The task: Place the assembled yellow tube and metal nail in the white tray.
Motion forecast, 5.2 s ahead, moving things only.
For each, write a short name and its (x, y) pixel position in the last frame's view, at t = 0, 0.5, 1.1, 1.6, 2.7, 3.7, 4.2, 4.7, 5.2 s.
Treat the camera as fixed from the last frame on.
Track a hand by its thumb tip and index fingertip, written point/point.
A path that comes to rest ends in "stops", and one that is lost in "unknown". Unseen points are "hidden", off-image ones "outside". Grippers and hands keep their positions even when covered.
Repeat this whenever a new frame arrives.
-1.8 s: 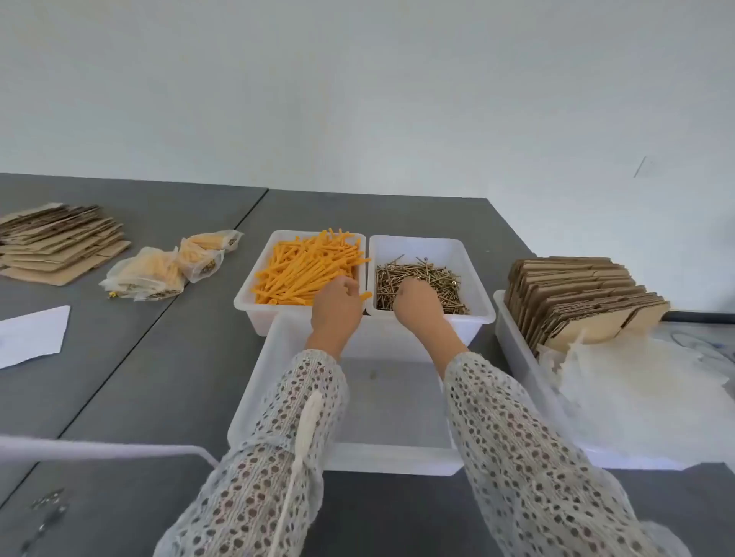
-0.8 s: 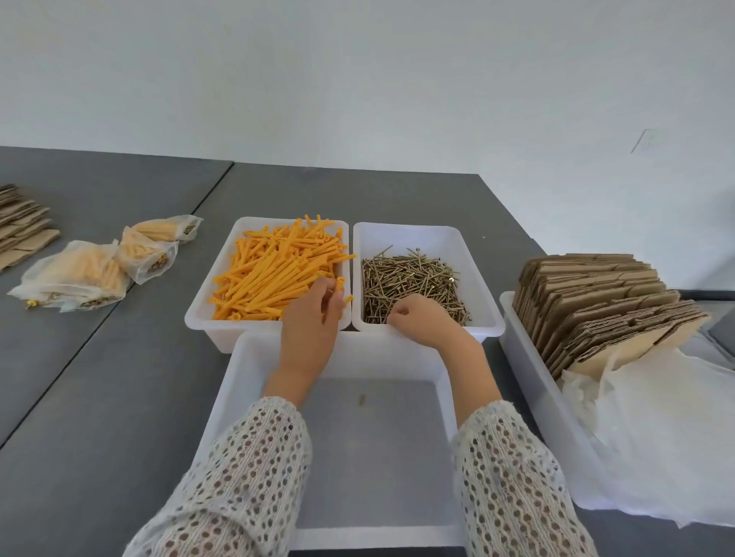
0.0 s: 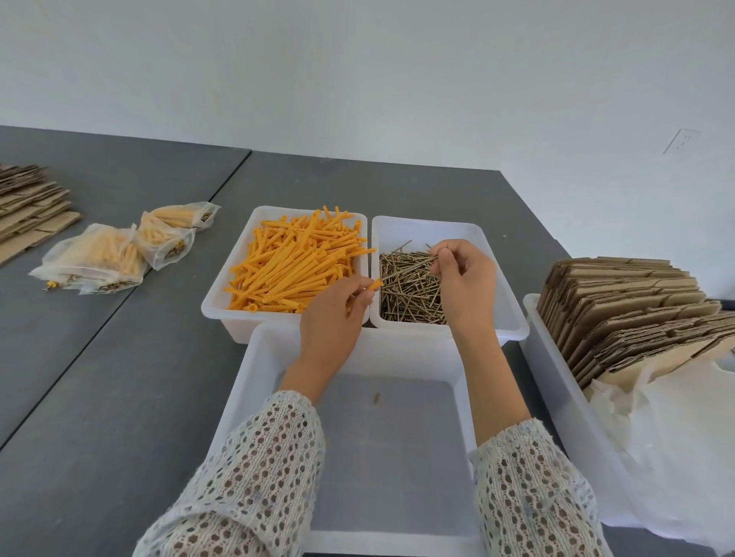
yellow plastic tube: (367, 288) (365, 282) (431, 384) hidden (411, 389) stops
metal nail: (411, 268) (388, 273) (443, 382) (448, 387) stops
metal nail: hidden hidden hidden hidden hidden (422, 269) (417, 269) (407, 273) (391, 280)
left hand: (368, 289)/(375, 285) (371, 279)/(379, 277) (422, 378)/(418, 378) (449, 368)/(437, 361) (349, 272)/(354, 269) (366, 276)/(365, 282) (371, 278)/(369, 283) (374, 279)/(372, 285) (376, 280)/(372, 289)
right hand: (448, 252)/(429, 251) (419, 253)/(399, 256) (456, 286)/(438, 280) (436, 286)/(423, 291) (418, 282)/(426, 296) (450, 254)/(432, 267) (445, 258)/(430, 269) (441, 260)/(425, 270) (403, 264)/(384, 280)

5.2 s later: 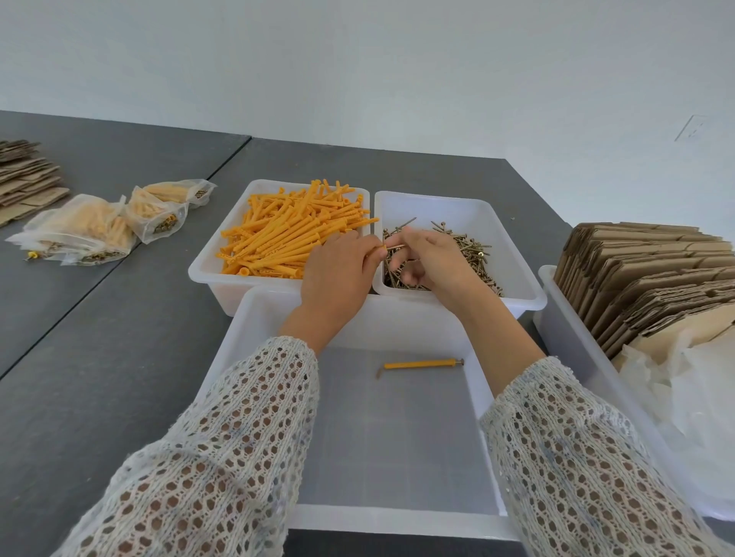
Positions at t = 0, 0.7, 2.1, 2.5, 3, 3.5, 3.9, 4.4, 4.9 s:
yellow plastic tube: (378, 249) (442, 395) (417, 361) stops
metal nail: (395, 247) (452, 394) (458, 367) stops
yellow plastic tube: hidden hidden (369, 255) (373, 247) (405, 240) (404, 243) stops
left hand: (379, 243)/(375, 256) (439, 382)/(431, 373) (359, 256)/(346, 242) (362, 246)/(356, 241) (364, 261)/(402, 234) (391, 249)/(404, 235) (389, 253)/(404, 238) (391, 252)/(401, 241) (391, 248)/(401, 236)
right hand: (408, 226)/(388, 244) (451, 240)/(442, 233) (406, 280)/(408, 274) (415, 277)/(408, 277) (427, 262)/(416, 262) (446, 233)/(452, 212) (451, 222)/(462, 211) (448, 221)/(463, 215) (449, 225)/(462, 220)

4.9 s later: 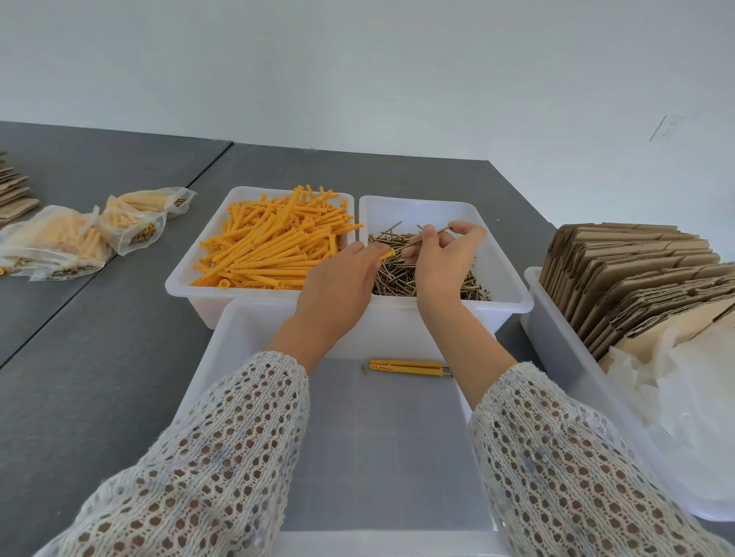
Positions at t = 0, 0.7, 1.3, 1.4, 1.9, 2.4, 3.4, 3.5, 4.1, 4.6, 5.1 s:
yellow plastic tube: (384, 257) (415, 247) (448, 399) (449, 395) (429, 384) (410, 374) stops
metal nail: (418, 240) (432, 227) (465, 402) (462, 394) (454, 383) stops
yellow plastic tube: hidden hidden hidden hidden hidden hidden hidden hidden (390, 244) (372, 267) (388, 262)
metal nail: hidden hidden hidden hidden hidden hidden hidden hidden hidden (440, 217) (457, 220)
left hand: (377, 254)/(386, 242) (418, 247)/(426, 263) (437, 390)/(431, 391) (435, 388)/(433, 385) (424, 368)/(432, 373) (453, 331)/(437, 333) (338, 264)/(340, 264) (338, 261)/(340, 255) (376, 246)/(395, 234) (399, 232)/(394, 289) (380, 223)/(410, 262)
right hand: (434, 230)/(448, 224) (448, 247)/(433, 242) (443, 254)/(434, 243) (442, 253)/(431, 243) (439, 252)/(426, 244) (434, 251)/(418, 255) (411, 270)/(414, 275) (413, 262)/(414, 265) (421, 259)/(412, 260) (452, 239)/(455, 223) (450, 233)/(438, 242)

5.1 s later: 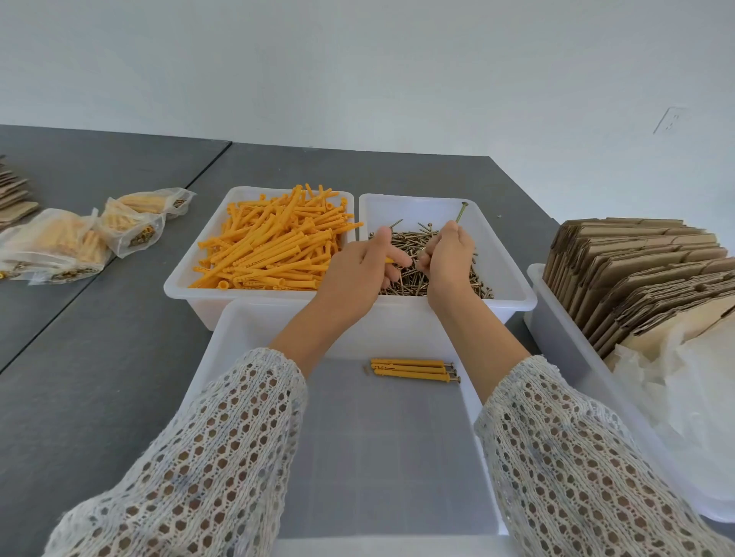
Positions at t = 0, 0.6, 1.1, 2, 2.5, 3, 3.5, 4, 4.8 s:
yellow plastic tube: (388, 261) (398, 252) (381, 253) (359, 234) (399, 300) (442, 399) (444, 387) (414, 381) (414, 381)
metal nail: (458, 217) (420, 217) (419, 229) (377, 206) (440, 271) (459, 405) (457, 387) stops
left hand: (379, 221)/(411, 261) (383, 265)/(397, 249) (374, 252)/(379, 266) (356, 230)/(371, 249) (423, 276)/(424, 303) (438, 397)/(431, 393) (431, 369)/(434, 368) (447, 308)/(429, 320) (344, 262)/(334, 264)
right hand: (451, 230)/(439, 240) (414, 234)/(400, 235) (403, 226)/(393, 237) (394, 211)/(370, 236) (442, 229)/(414, 235) (441, 232)/(415, 233) (431, 232)/(409, 235) (423, 244)/(411, 241) (387, 275)/(396, 290)

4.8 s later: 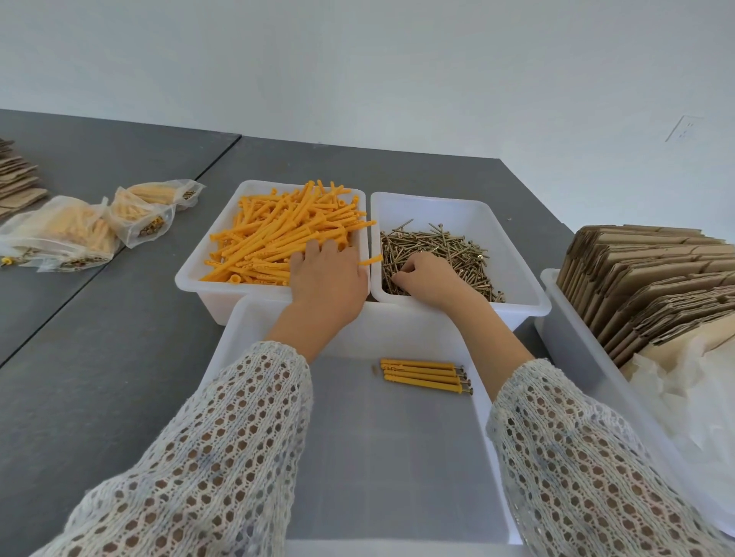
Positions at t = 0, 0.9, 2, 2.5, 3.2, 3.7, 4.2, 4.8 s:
yellow plastic tube: (365, 263) (378, 254) (378, 254) (376, 253) (411, 253) (421, 402) (449, 410) (450, 396)
metal nail: hidden (435, 235) (418, 231) (414, 230) (437, 208) (468, 375) (474, 415) (469, 399)
left hand: (356, 260)/(346, 262) (366, 254)/(361, 249) (368, 254)/(361, 250) (366, 253)/(362, 252) (416, 248)/(423, 266) (433, 386)/(419, 386) (443, 399)/(435, 384) (446, 384)/(434, 373)
right hand: (398, 275)/(407, 290) (435, 228)/(436, 222) (429, 223)/(432, 215) (422, 224)/(426, 217) (466, 237)/(451, 224) (482, 258)/(472, 240) (473, 256)/(462, 239) (468, 255)/(458, 240)

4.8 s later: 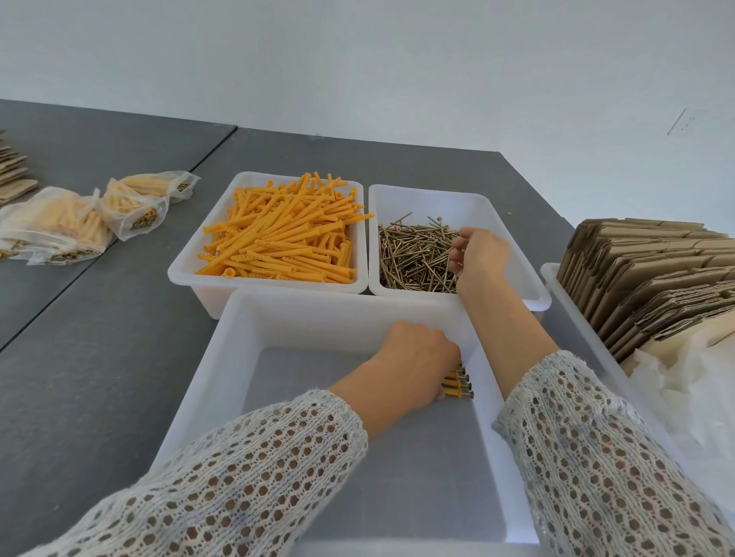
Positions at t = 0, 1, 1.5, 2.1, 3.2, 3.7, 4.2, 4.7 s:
yellow plastic tube: (448, 392) (422, 390) stops
yellow plastic tube: hidden hidden hidden (375, 239) (391, 255) stops
left hand: (444, 379)/(433, 368) (362, 262)/(341, 236) (336, 255)/(328, 251) (355, 237)/(362, 232) (386, 249)/(372, 271) stops
right hand: (468, 248)/(457, 233) (414, 272)/(411, 276) (411, 269)/(422, 278) (416, 274)/(427, 285) (426, 267)/(435, 269) (429, 267)/(433, 276) (443, 254)/(431, 258) (469, 212)/(447, 215)

